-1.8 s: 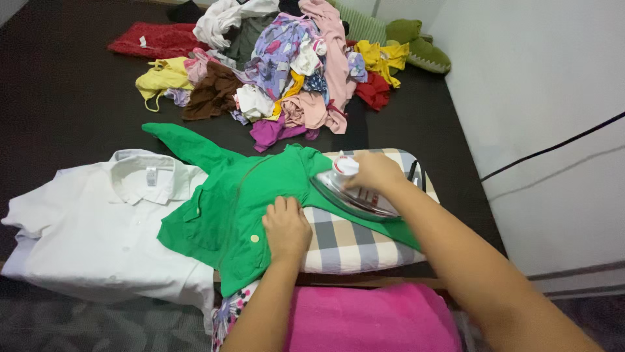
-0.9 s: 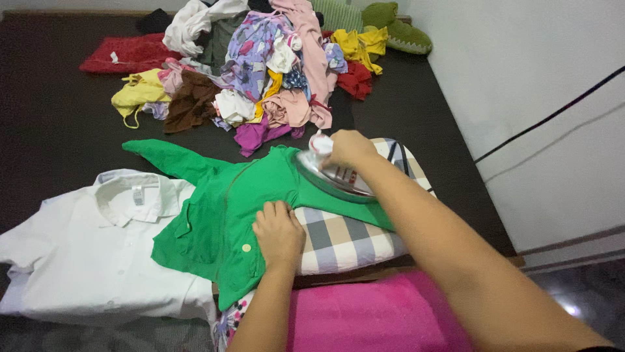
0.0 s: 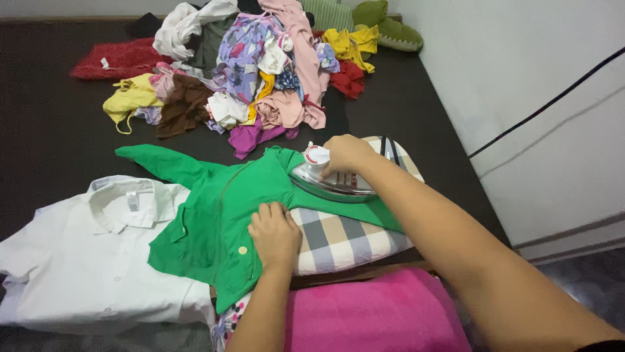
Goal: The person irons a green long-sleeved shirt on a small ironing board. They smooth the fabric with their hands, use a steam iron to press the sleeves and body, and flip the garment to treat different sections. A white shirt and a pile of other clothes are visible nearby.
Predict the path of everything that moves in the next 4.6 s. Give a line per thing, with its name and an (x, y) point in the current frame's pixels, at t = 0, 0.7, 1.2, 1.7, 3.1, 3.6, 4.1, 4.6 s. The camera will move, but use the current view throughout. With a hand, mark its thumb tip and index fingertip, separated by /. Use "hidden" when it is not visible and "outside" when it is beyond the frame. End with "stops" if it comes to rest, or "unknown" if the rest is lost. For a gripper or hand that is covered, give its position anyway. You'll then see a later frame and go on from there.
white and silver steam iron: (332, 178) (336, 189) (334, 168) (402, 214) (411, 217) (405, 213) (339, 185) (339, 191)
left hand: (287, 213)/(281, 210) (287, 213)/(281, 211) (287, 213)/(282, 210) (288, 212)/(280, 209) (301, 216)/(301, 197) (295, 213)/(290, 200) (289, 209)/(281, 208) (287, 209)/(282, 210)
right hand: (324, 182)/(330, 160) (329, 193)/(337, 171) (321, 164)/(337, 149) (389, 215)/(400, 205) (398, 213)/(410, 193) (399, 219)/(398, 195) (329, 187)/(334, 161) (335, 195)/(334, 173)

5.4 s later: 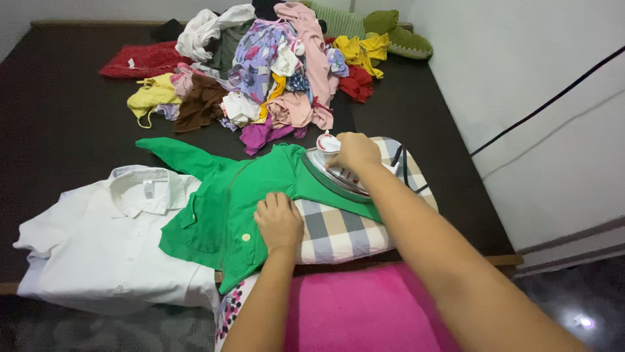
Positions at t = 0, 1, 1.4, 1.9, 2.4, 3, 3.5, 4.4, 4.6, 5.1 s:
white and silver steam iron: (338, 170) (379, 195) (398, 195) (448, 233) (446, 198) (480, 231) (481, 181) (481, 192) (499, 192) (475, 202)
left hand: (291, 202)/(285, 202) (290, 202)/(284, 201) (291, 199)/(283, 199) (347, 192)/(339, 171) (356, 190)/(343, 165) (340, 206)/(326, 179) (337, 209)/(325, 187) (332, 207)/(324, 187) stops
right hand: (326, 171)/(336, 150) (368, 192)/(367, 165) (380, 191)/(385, 166) (416, 236)/(420, 211) (408, 200)/(424, 184) (444, 228)/(452, 209) (471, 191)/(481, 178) (475, 207)/(486, 193) (496, 208)/(501, 191) (475, 217)/(482, 202)

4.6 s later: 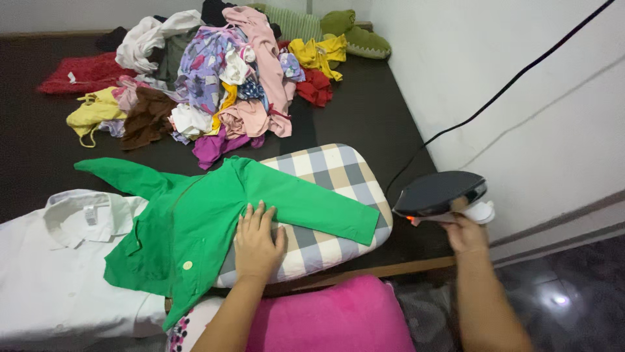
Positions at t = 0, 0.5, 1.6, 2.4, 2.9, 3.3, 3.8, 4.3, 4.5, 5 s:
green long-sleeved zip shirt: (194, 224) (194, 224) (194, 230) (203, 238) (215, 235) (171, 190) (290, 246) (297, 240) (297, 241) (293, 264)
white and silver steam iron: (444, 199) (424, 210) (404, 222) stops
left hand: (280, 228)/(270, 208) (279, 229)/(269, 208) (230, 267)/(208, 232) (247, 263)/(226, 253) (171, 298)/(199, 308) (67, 244)/(88, 225) (268, 333)/(281, 319) (245, 198)/(220, 175) (232, 206)/(222, 188) (257, 202)/(244, 182)
right hand: (451, 212)/(455, 194) (434, 221)/(439, 205) (359, 243)/(361, 237) (247, 211)/(264, 190) (245, 186)/(255, 172) (215, 112)/(222, 79) (318, 143)/(340, 120) (352, 257)/(367, 227) (364, 258)/(361, 242) (370, 247)/(367, 237)

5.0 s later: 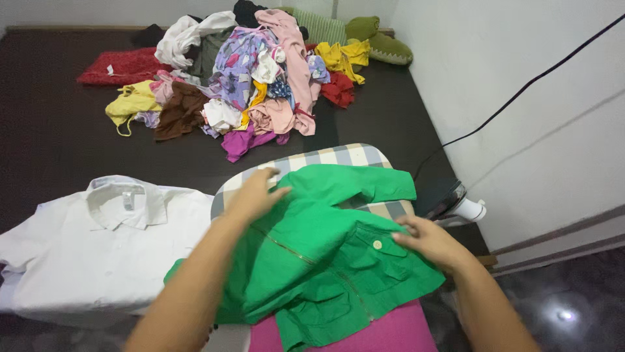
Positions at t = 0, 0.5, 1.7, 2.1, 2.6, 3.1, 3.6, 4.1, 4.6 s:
green long-sleeved zip shirt: (317, 252) (304, 236) (306, 224) (304, 214) (302, 215) (313, 214) (288, 169) (323, 151) (309, 214)
left hand: (290, 189)/(277, 171) (252, 161)/(258, 155) (223, 249)/(200, 245) (212, 218)/(201, 217) (214, 324)/(214, 314) (264, 249)/(235, 233) (225, 147)/(222, 117) (219, 190)/(198, 138) (250, 292)/(250, 258)
right hand: (395, 239)/(391, 229) (430, 242)/(423, 232) (389, 244)/(406, 219) (377, 252)/(395, 218) (394, 243)/(389, 224) (402, 230)/(391, 213) (393, 123)/(386, 105) (431, 183)/(423, 158) (407, 248)/(403, 223)

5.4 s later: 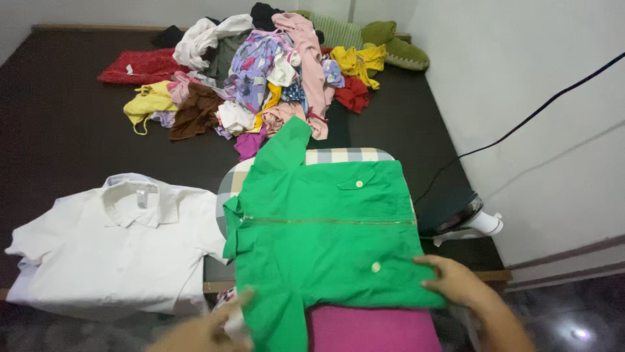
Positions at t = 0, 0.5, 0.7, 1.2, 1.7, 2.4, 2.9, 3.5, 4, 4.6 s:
left hand: (238, 333)/(244, 297) (260, 179)/(240, 172) (255, 172)/(244, 168) (266, 163)/(249, 158) (251, 187)/(239, 187) (230, 197)/(236, 189) (229, 187)/(233, 192) (226, 194)/(223, 192) (222, 210)/(228, 206) (226, 217)/(218, 215)
right hand: (422, 284)/(415, 258) (344, 208)/(350, 179) (350, 213)/(354, 183) (340, 205)/(349, 179) (336, 208)/(340, 182) stops

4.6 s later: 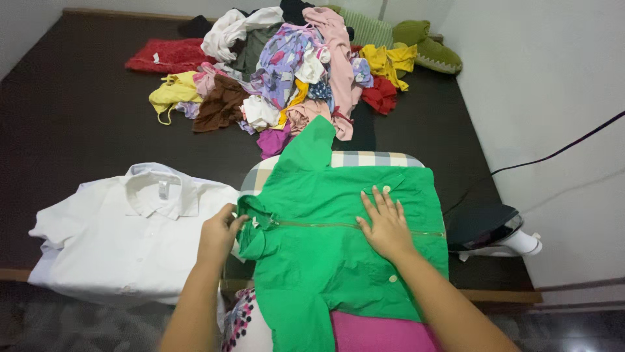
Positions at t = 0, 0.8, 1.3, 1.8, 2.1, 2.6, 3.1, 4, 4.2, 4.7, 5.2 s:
white and silver steam iron: (492, 233) (492, 233) (492, 233) (492, 233) (492, 233) (492, 233) (492, 233) (492, 233) (492, 226) (588, 239) (390, 198)
left hand: (245, 220)/(237, 217) (246, 250)/(244, 242) (240, 252)/(233, 240) (227, 236)/(231, 235) (240, 247)/(237, 242) (213, 206)/(215, 216) (272, 201)/(260, 192) (325, 202)/(312, 175) (324, 201)/(313, 174) (323, 204)/(311, 178) (274, 210)/(237, 200)
right hand: (358, 219)/(363, 193) (267, 253)/(254, 243) (253, 243)/(257, 238) (265, 215)/(267, 203) (341, 204)/(355, 176) (353, 209)/(366, 183) (353, 209)/(366, 184) (516, 255)/(554, 255) (495, 245)/(504, 230) (590, 253)/(607, 247) (384, 207)/(385, 180)

